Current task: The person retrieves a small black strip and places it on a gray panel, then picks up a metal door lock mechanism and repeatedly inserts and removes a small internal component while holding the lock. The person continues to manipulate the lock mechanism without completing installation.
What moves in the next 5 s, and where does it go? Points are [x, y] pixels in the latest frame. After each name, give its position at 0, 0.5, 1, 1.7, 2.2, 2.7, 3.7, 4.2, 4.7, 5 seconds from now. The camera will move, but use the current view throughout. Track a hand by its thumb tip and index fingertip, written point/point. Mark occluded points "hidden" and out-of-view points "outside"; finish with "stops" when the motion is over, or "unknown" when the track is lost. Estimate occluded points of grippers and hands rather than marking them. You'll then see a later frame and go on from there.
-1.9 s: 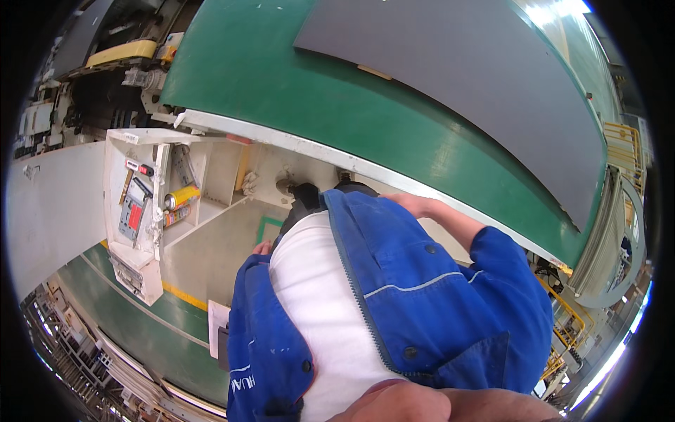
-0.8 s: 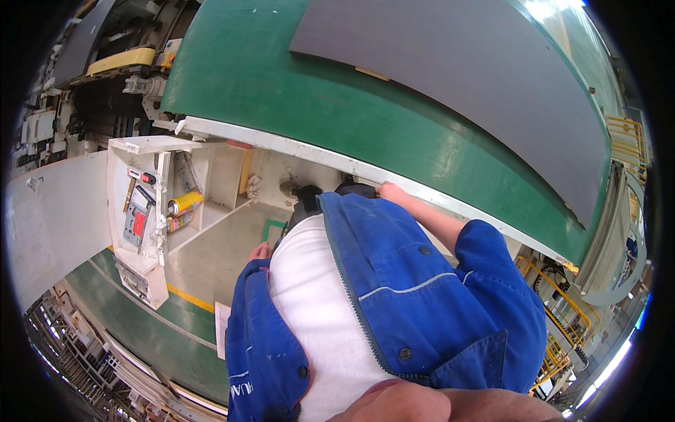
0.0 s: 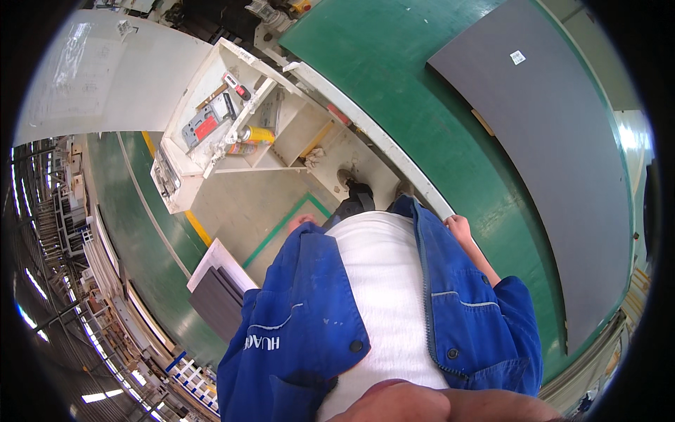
small black strip: [229, 105] [229, 105] [229, 105] [274, 109] [315, 115] [390, 153] [397, 161] stops
left hand: [311, 216]/[312, 215] [306, 212]/[308, 211] [239, 136]/[242, 141] [235, 114]/[232, 117] [307, 129]/[307, 124] [364, 157]/[369, 146] [367, 162]/[370, 153] [369, 167]/[371, 158] stops
right hand: [448, 220]/[444, 223] [447, 222]/[442, 224] [442, 234]/[444, 241] [460, 241]/[458, 246] [426, 162]/[423, 166] [404, 155]/[402, 163] [417, 161]/[412, 158] [419, 162]/[415, 163] [417, 162]/[413, 167] [398, 172]/[396, 178]

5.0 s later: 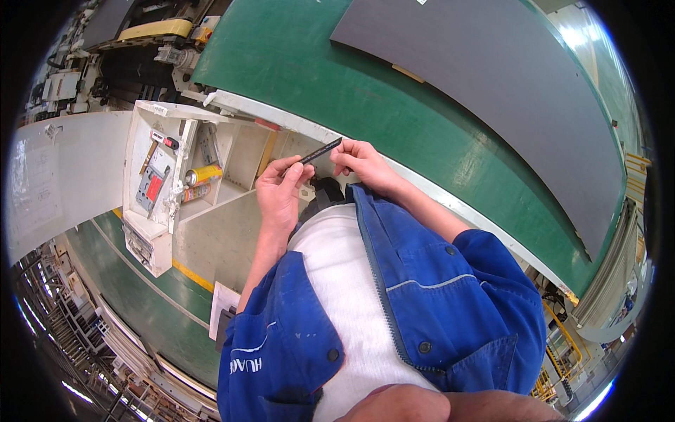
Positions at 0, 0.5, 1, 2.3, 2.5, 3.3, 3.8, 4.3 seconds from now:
right hand: [333, 157]/[334, 164] [338, 148]/[336, 152] [347, 135]/[343, 141] [344, 162]/[344, 166] [343, 163]/[346, 166] [344, 157]/[348, 158] [353, 153]/[351, 155] [344, 159]/[339, 160]

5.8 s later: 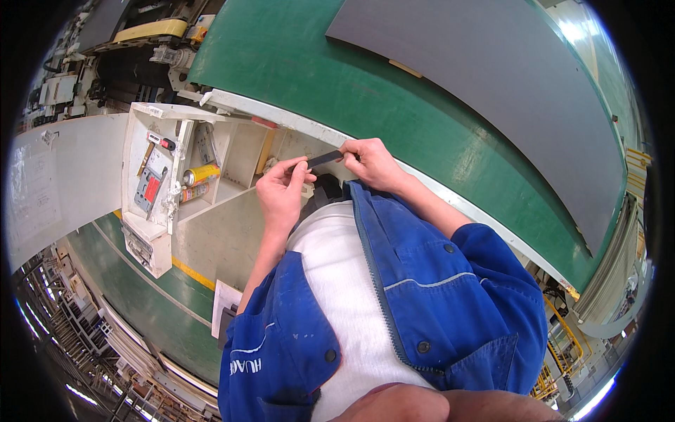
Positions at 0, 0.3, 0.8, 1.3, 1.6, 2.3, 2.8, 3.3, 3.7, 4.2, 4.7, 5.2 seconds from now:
small black strip: [325, 158] [326, 160] [327, 159] [325, 158] [326, 158] [320, 162] [304, 164] [308, 141] [354, 134] [359, 108] [310, 34] [315, 35]
left hand: [304, 163]/[305, 159] [305, 165]/[306, 159] [306, 165]/[307, 159] [304, 165]/[305, 158] [304, 165]/[305, 159] [300, 166]/[302, 161] [281, 168]/[282, 162] [308, 156]/[307, 150] [358, 141]/[358, 142] [363, 113]/[358, 116] [314, 40]/[317, 41] [323, 42]/[321, 45]
right hand: [345, 158]/[345, 158] [344, 158]/[344, 158] [347, 157]/[346, 163] [347, 156]/[340, 166] [345, 159]/[342, 167] [339, 158]/[337, 167] [343, 169]/[342, 173] [347, 148]/[346, 143] [375, 146]/[371, 148] [465, 148]/[473, 153] [470, 135]/[480, 148] [476, 137]/[487, 154]

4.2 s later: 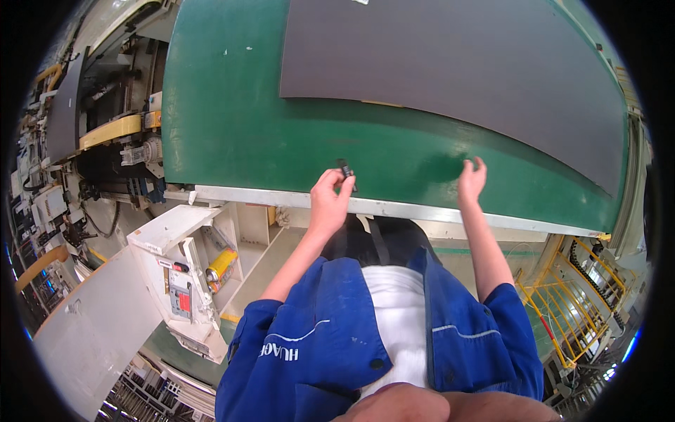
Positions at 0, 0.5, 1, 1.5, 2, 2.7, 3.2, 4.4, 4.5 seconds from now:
small black strip: [346, 173] [263, 101] [269, 96] [269, 85] [279, 105] [295, 114] [260, 80] [265, 39] [271, 36]
left hand: [352, 178]/[348, 182] [270, 107]/[274, 106] [281, 102]/[281, 106] [281, 95]/[278, 98] [290, 100]/[294, 109] [308, 106]/[309, 115] [277, 79]/[274, 81] [286, 40]/[277, 42] [293, 37]/[283, 38]
right hand: [467, 159]/[476, 158] [469, 139]/[482, 148] [475, 139]/[490, 153] [476, 138]/[492, 154] [473, 135]/[491, 151] [468, 138]/[486, 151] [465, 139]/[483, 149] stops

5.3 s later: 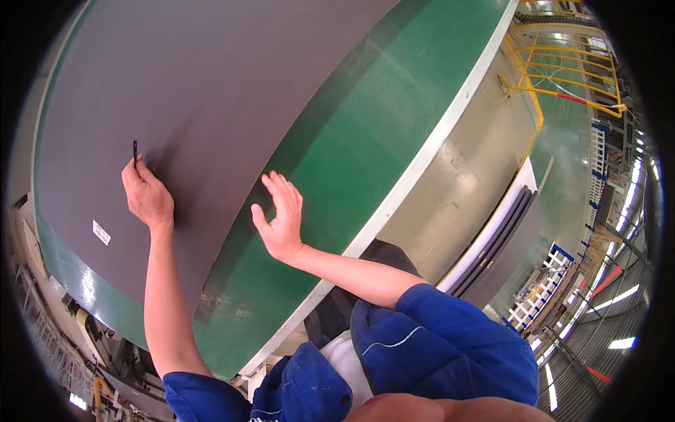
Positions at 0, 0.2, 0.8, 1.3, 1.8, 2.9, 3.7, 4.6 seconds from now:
small black strip: [135, 153] [129, 163] [124, 177] [125, 180] [127, 180] [126, 178] [127, 177] [133, 162]
left hand: [138, 162]/[138, 157] [135, 168]/[135, 164] [131, 177]/[133, 173] [132, 179]/[133, 174] [132, 179]/[134, 176] [132, 178]/[133, 174] [132, 177]/[134, 172] [137, 169]/[138, 165]
right hand: [254, 204]/[268, 170] [268, 154]/[291, 128] [369, 32]/[371, 36] [311, 113]/[311, 111] [326, 92]/[327, 93] [336, 76]/[337, 79] [286, 117]/[289, 112] [318, 43]/[327, 12]

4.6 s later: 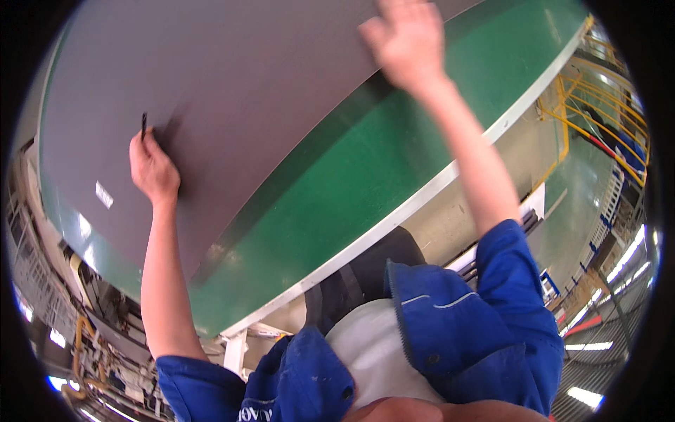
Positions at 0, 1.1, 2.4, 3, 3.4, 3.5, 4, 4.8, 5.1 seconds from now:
small black strip: [143, 124] [268, 344] [267, 392] stops
left hand: [147, 135]/[148, 130] [277, 358]/[274, 351] [299, 381]/[296, 379] [377, 317]/[379, 311] [358, 316]/[357, 311] [364, 314]/[364, 310] [327, 388]/[326, 386] [318, 388]/[319, 386] [316, 388]/[319, 385]
right hand: [369, 32]/outside [399, 228]/[396, 219] [314, 237]/[320, 234] [296, 249]/[304, 245] [271, 311]/[277, 305] [275, 340]/[279, 333] [301, 385]/[302, 382] [299, 391]/[300, 388] [301, 392]/[302, 388]

